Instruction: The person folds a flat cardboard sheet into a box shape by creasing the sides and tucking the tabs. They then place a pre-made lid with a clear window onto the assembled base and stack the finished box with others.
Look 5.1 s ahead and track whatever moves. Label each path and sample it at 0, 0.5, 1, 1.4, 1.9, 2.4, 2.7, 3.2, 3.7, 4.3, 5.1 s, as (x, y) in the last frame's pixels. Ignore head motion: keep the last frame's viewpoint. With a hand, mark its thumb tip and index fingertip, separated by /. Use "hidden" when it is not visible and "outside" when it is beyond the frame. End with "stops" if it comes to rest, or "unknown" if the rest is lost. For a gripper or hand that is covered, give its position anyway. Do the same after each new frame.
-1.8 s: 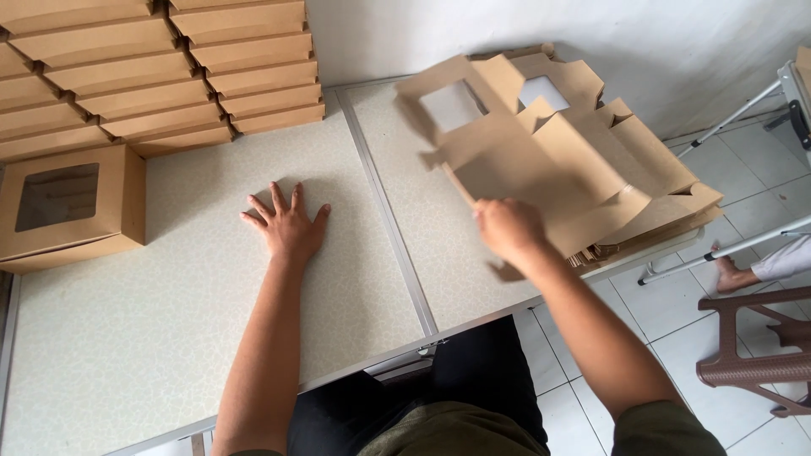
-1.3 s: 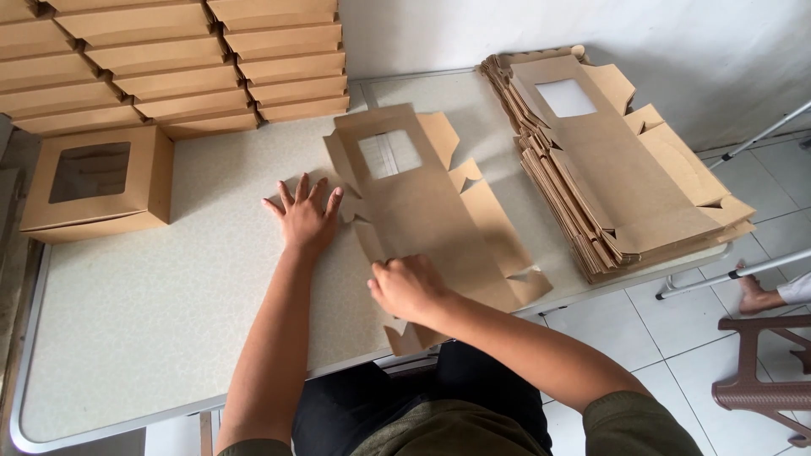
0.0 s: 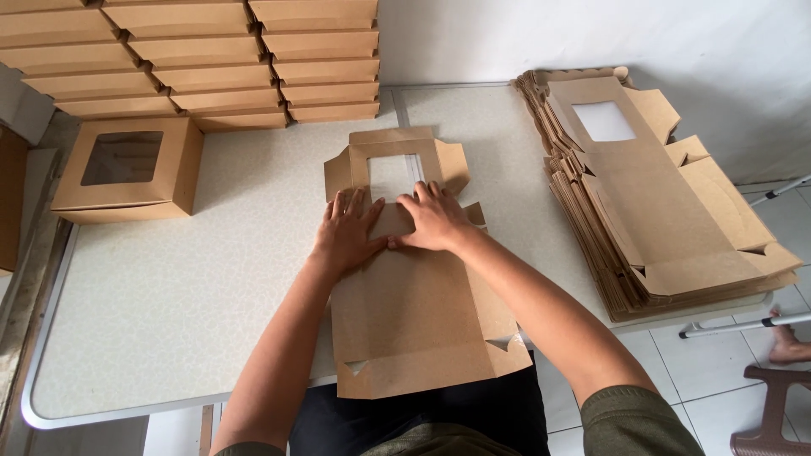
left hand: (396, 237)/(382, 203) (392, 245)/(379, 194) (415, 217)/(377, 169) (376, 158)/(363, 140) (382, 156)/(375, 132) (382, 154)/(372, 129) (382, 157)/(373, 131) (380, 156)/(378, 122) (378, 155)/(371, 120) (381, 156)/(379, 149) (378, 156)/(371, 145)
right hand: (389, 243)/(401, 202) (396, 180)/(406, 167) (409, 158)/(405, 132) (408, 157)/(403, 128) (408, 160)/(401, 125) (414, 152)/(410, 120) (405, 148)/(404, 120) (405, 149)/(399, 116) (406, 152)/(411, 111) (403, 153)/(397, 143) (412, 145)/(413, 143)

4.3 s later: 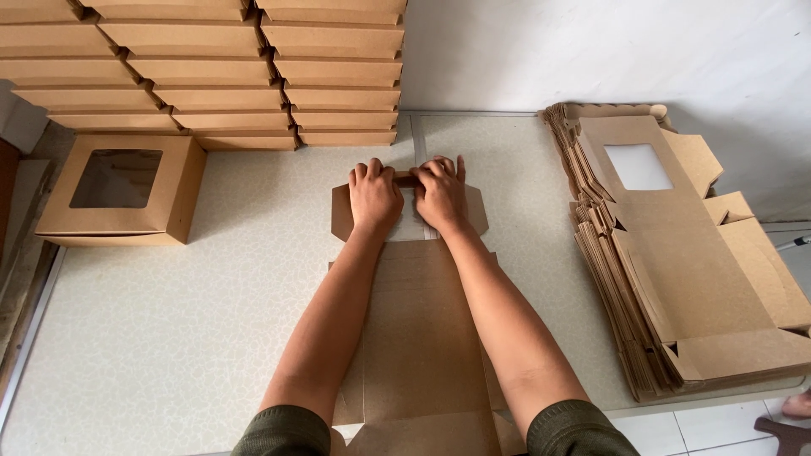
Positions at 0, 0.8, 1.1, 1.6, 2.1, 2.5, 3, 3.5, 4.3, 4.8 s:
left hand: (393, 187)/(391, 179) (390, 187)/(383, 175) (389, 187)/(379, 171) (392, 188)/(383, 183) (392, 199)/(380, 173) (400, 201)/(397, 185) (447, 228)/(439, 191) (448, 232)/(440, 193) (442, 231)/(438, 195) (437, 227)/(437, 191)
right hand: (417, 185)/(412, 174) (427, 179)/(429, 176) (427, 181)/(434, 177) (433, 180)/(441, 178) (464, 225)/(497, 191) (453, 235)/(455, 203) (440, 241)/(439, 221) (423, 252)/(453, 226) (424, 193)/(450, 176) (427, 231)/(454, 206)

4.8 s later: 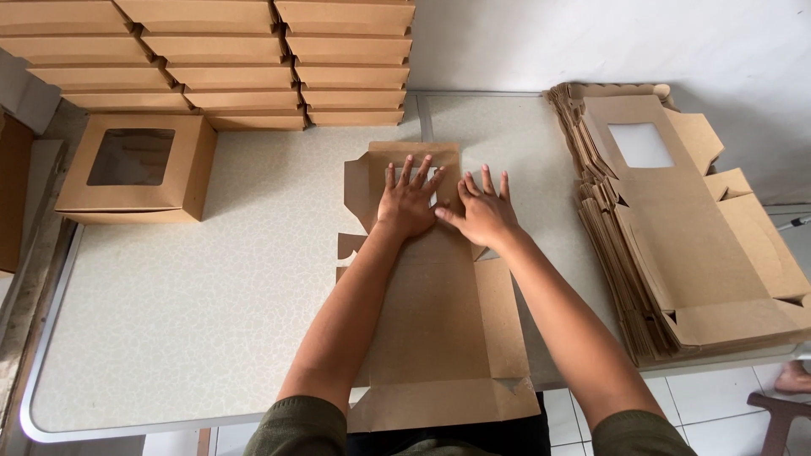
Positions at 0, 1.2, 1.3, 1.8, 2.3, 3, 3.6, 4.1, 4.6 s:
flat brown cardboard box blank with window: (428, 272) (417, 254) stops
left hand: (445, 205)/(444, 170) (443, 187)/(435, 162) (441, 187)/(430, 167) (456, 225)/(439, 192) (454, 225)/(438, 191) (451, 224)/(436, 190) (462, 240)/(440, 180) (467, 262)/(444, 188) (464, 261)/(434, 187)
right hand: (435, 208)/(461, 184) (464, 246)/(459, 218) (464, 243)/(457, 217) (464, 239)/(457, 218) (468, 251)/(460, 233) (501, 278)/(507, 236) (462, 301)/(460, 254) (466, 322)/(502, 255) (458, 300)/(491, 220)

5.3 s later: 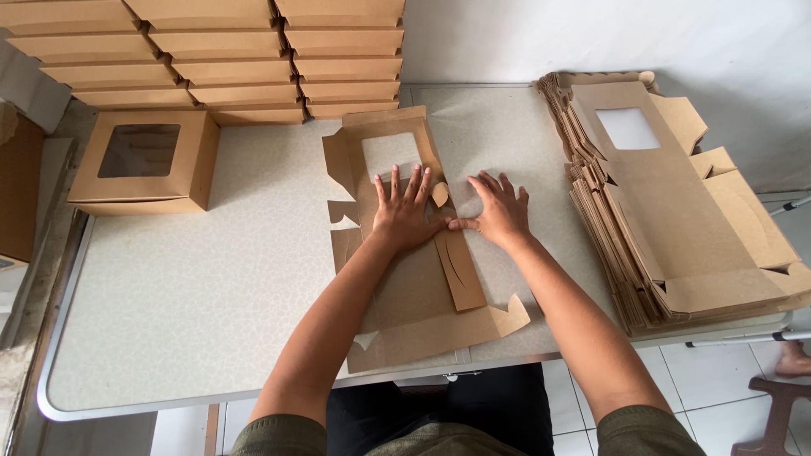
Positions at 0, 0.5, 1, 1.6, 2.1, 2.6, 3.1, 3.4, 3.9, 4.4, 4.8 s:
left hand: (453, 225)/(429, 171) (450, 216)/(430, 169) (451, 218)/(429, 168) (451, 218)/(429, 167) (449, 218)/(428, 166) (448, 218)/(440, 168) (490, 302)/(493, 252) (469, 336)/(498, 253) (471, 337)/(499, 248) (473, 335)/(494, 242) (477, 341)/(499, 233)
right hand: (446, 225)/(470, 178) (450, 212)/(468, 180) (450, 215)/(467, 184) (463, 280)/(471, 229) (470, 313)/(484, 250) (489, 313)/(492, 269) (461, 331)/(487, 256) (465, 336)/(490, 259) (471, 346)/(487, 260) (474, 316)/(487, 256) (481, 303)/(493, 256)

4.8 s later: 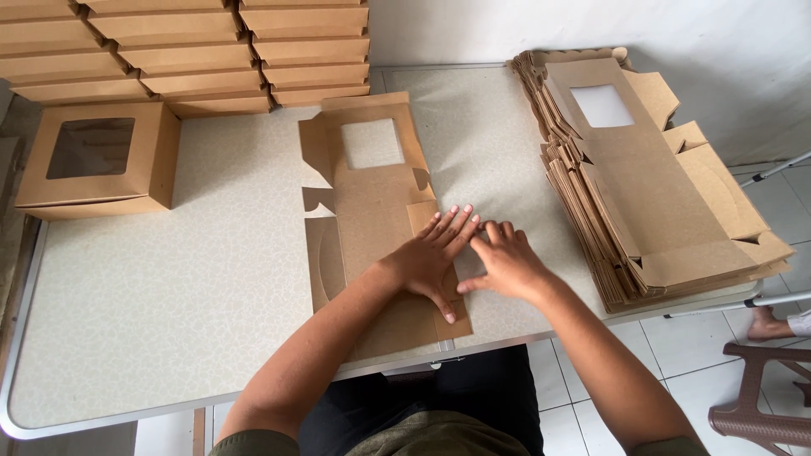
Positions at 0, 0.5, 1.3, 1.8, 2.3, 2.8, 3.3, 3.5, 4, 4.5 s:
left hand: (458, 329)/(476, 219) (456, 325)/(474, 212) (381, 174)/(344, 123) (343, 175)/(348, 150) (352, 187)/(356, 159) (352, 184)/(355, 158) (360, 157)/(348, 131) (360, 154)/(342, 123) (368, 154)/(344, 126) (364, 175)/(352, 147)
right hand: (462, 291)/(472, 243) (428, 166)/(426, 144) (418, 181)/(421, 159) (426, 189)/(413, 165) (406, 170)/(408, 162) (367, 174)/(368, 150) stops

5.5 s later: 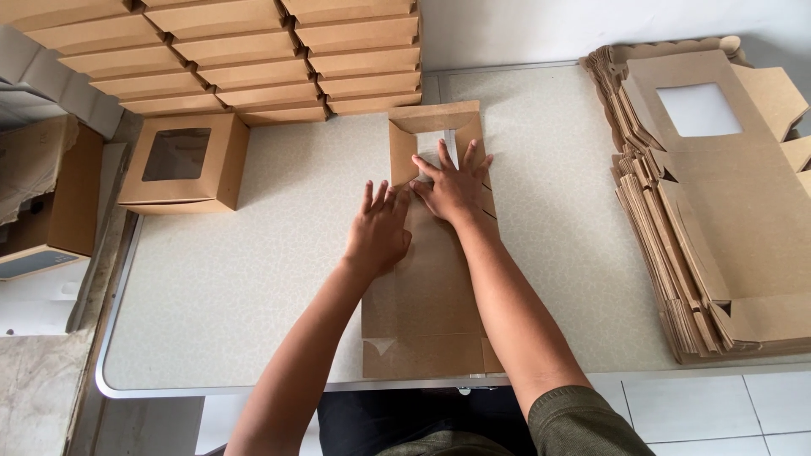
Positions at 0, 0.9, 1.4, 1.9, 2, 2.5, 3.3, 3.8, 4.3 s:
left hand: (401, 230)/(407, 190) (376, 233)/(399, 205) (383, 230)/(400, 208) (403, 217)/(361, 165) (404, 217)/(351, 155) (405, 212)/(359, 139) (363, 201)/(368, 179) (394, 258)/(403, 228) (419, 276)/(406, 228)
right hand: (410, 181)/(416, 160) (413, 179)/(417, 158) (402, 201)/(418, 159) (402, 202)/(418, 160) (401, 203)/(419, 160) (403, 202)/(418, 160) (402, 199)/(417, 160) (406, 198)/(410, 170) (405, 223)/(411, 170)

